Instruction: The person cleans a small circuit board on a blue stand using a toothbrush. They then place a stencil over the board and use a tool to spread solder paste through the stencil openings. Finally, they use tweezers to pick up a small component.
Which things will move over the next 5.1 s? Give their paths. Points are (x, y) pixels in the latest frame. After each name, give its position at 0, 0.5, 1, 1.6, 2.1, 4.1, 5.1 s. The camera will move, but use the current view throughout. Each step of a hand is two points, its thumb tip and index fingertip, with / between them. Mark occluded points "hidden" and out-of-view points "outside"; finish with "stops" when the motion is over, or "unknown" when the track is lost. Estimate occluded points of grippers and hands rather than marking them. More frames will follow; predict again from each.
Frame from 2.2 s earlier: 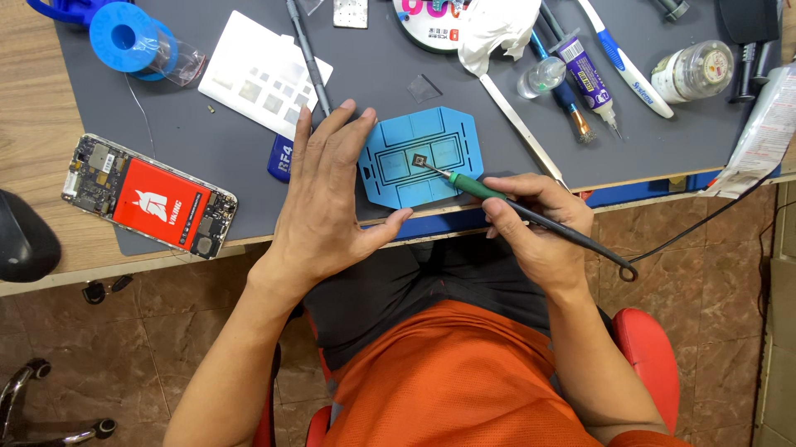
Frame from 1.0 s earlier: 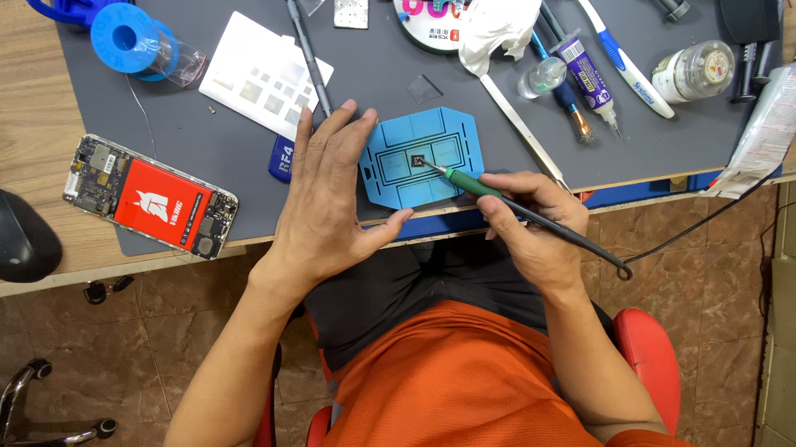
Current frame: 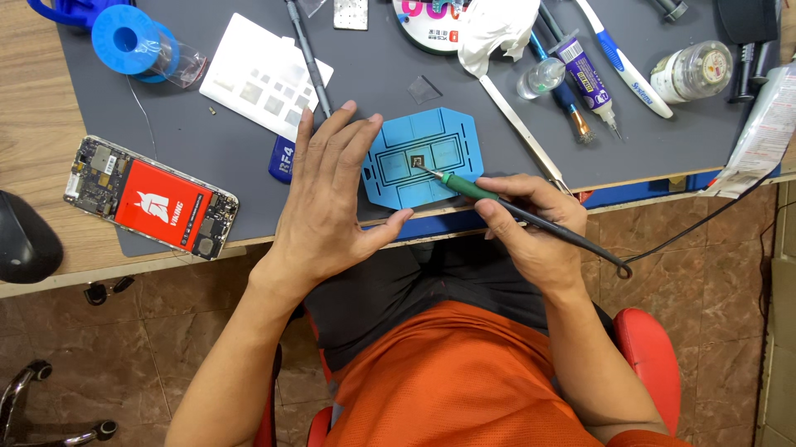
green and black soldering iron: (517, 212) (516, 214) (516, 215) (711, 197) outside hidden hidden
left hand: (411, 206)/(380, 123) (410, 205)/(380, 123) (413, 206)/(380, 122) (317, 272)/(252, 206) (253, 369)/(174, 335) (431, 205)/(392, 124) (380, 178)/(348, 127)
right hand: (480, 203)/(483, 182) (478, 205)/(482, 183) (478, 208)/(479, 187) (667, 186)/(673, 174) outside unknown

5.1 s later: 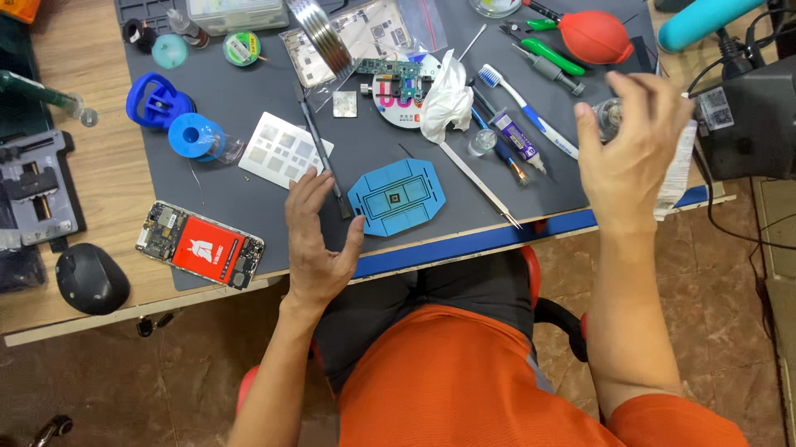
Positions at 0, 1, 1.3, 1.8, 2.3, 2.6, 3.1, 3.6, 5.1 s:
white and blue toothbrush: (529, 113) outside outside (585, 3) (541, 182) (441, 224) (437, 229) (450, 207) (469, 210)
left hand: (358, 217)/(333, 183) (355, 217)/(332, 184) (356, 219)/(333, 185) (358, 218)/(338, 187) (389, 230)/(360, 185) (394, 231)/(356, 183) (395, 232)/(355, 184) (394, 231)/(355, 184) (392, 209)/(382, 213)
right hand: (577, 110)/(604, 83) (576, 4)/outside (576, 5)/outside (576, 3)/outside (551, 192)/(549, 176) (456, 244)/(447, 227) (452, 241)/(450, 231) (462, 229)/(455, 216) (480, 223)/(475, 210)

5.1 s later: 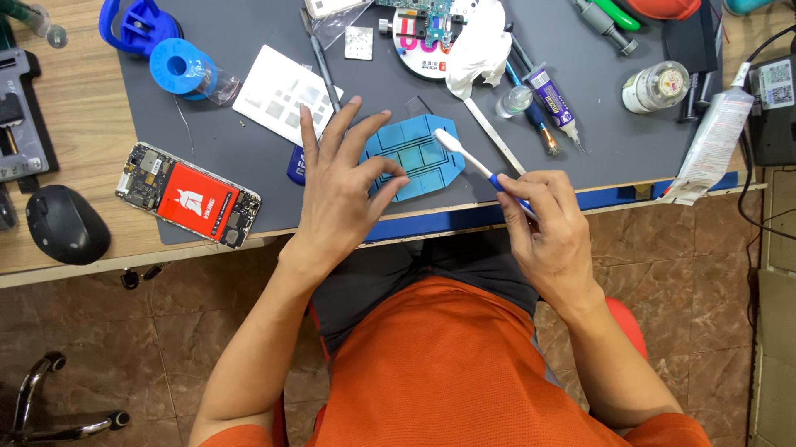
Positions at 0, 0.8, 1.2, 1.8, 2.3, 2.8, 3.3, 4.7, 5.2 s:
white and blue toothbrush: (494, 180) (482, 175) (480, 179) (462, 196) (474, 184) (474, 179) (462, 186) (483, 175) (469, 188)
left hand: (408, 172)/(396, 175) (424, 189)/(415, 148) (415, 185)/(415, 166) (412, 190)/(411, 169) (414, 211)/(408, 173) stops
right hand: (505, 195)/(502, 180) (495, 187)/(491, 176) (493, 190)/(489, 180) (481, 206)/(478, 198) (481, 204)/(479, 201) (493, 186)/(491, 184) (478, 193)/(478, 195) (490, 196)/(488, 194) (487, 198)/(488, 193)

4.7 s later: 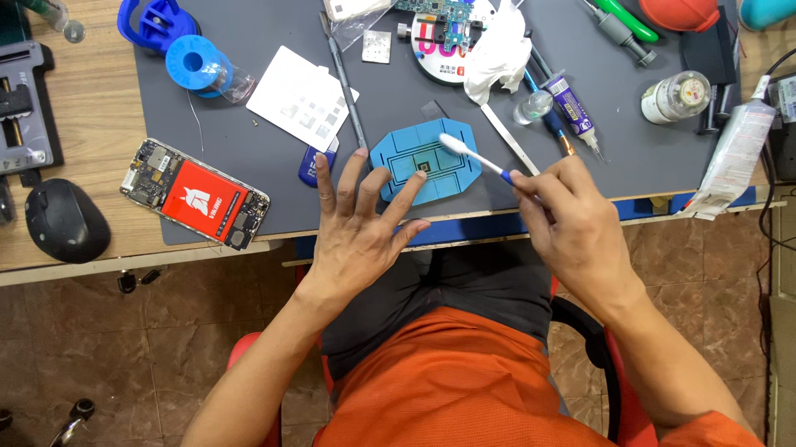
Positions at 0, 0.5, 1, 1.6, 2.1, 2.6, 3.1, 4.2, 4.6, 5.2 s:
white and blue toothbrush: (504, 174) (488, 186) (504, 211) (469, 201) (481, 191) (482, 185) (651, 111) (609, 141) stops
metal reballing stencil: (301, 98) (301, 98) (301, 98) (301, 98) (301, 98) (301, 98) (302, 95) (388, 138) (415, 133) (422, 132)
left hand: (427, 217)/(421, 173) (426, 219)/(423, 173) (430, 220)/(422, 174) (430, 221)/(405, 188) (424, 230)/(387, 205) (367, 190)/(335, 181) (333, 127)/(266, 58) (332, 145)/(325, 138) (331, 132)/(341, 131) (359, 149)/(359, 143)
right hand: (508, 199)/(506, 197) (505, 201)/(506, 196) (515, 226)/(510, 214) (487, 218)/(484, 205) (492, 215)/(488, 215) (490, 213)/(486, 213) (669, 140)/(667, 118) (469, 163)/(462, 134) (474, 153)/(476, 140) (484, 151)/(485, 139)

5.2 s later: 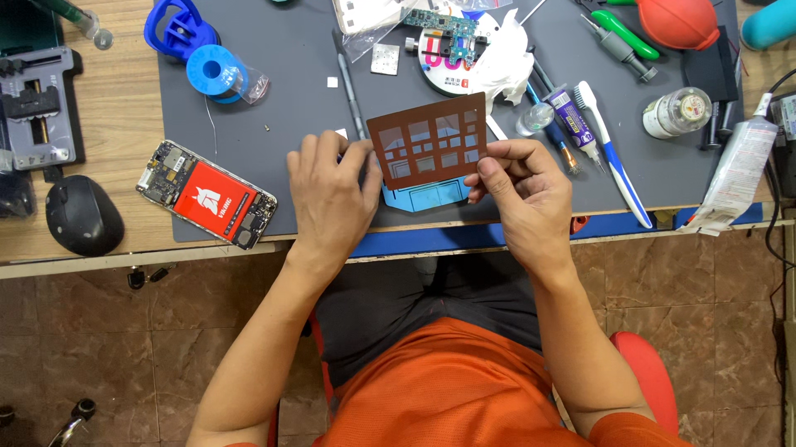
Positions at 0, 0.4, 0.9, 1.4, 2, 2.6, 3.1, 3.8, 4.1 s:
metal reballing stencil: (428, 142) (455, 158) (445, 179) (455, 187) (525, 150) (543, 156) (491, 188) (505, 160) (475, 183)
slim metal spatula: (353, 102) (307, 107) stops
left hand: (367, 156)/(367, 150) (374, 159)/(387, 147) (411, 194)/(412, 191) (421, 217)/(399, 137) (422, 218)/(408, 147) (426, 211)/(424, 177) (444, 213)/(407, 146) (434, 221)/(431, 187) (434, 227)/(400, 180)
right hand: (487, 160)/(488, 149) (520, 145)/(516, 138) (480, 168)/(486, 135) (478, 174)/(478, 155) (563, 147)/(567, 126) (581, 156)/(590, 136) (527, 168)/(524, 148) (543, 141)/(542, 128) (505, 162)/(500, 148)

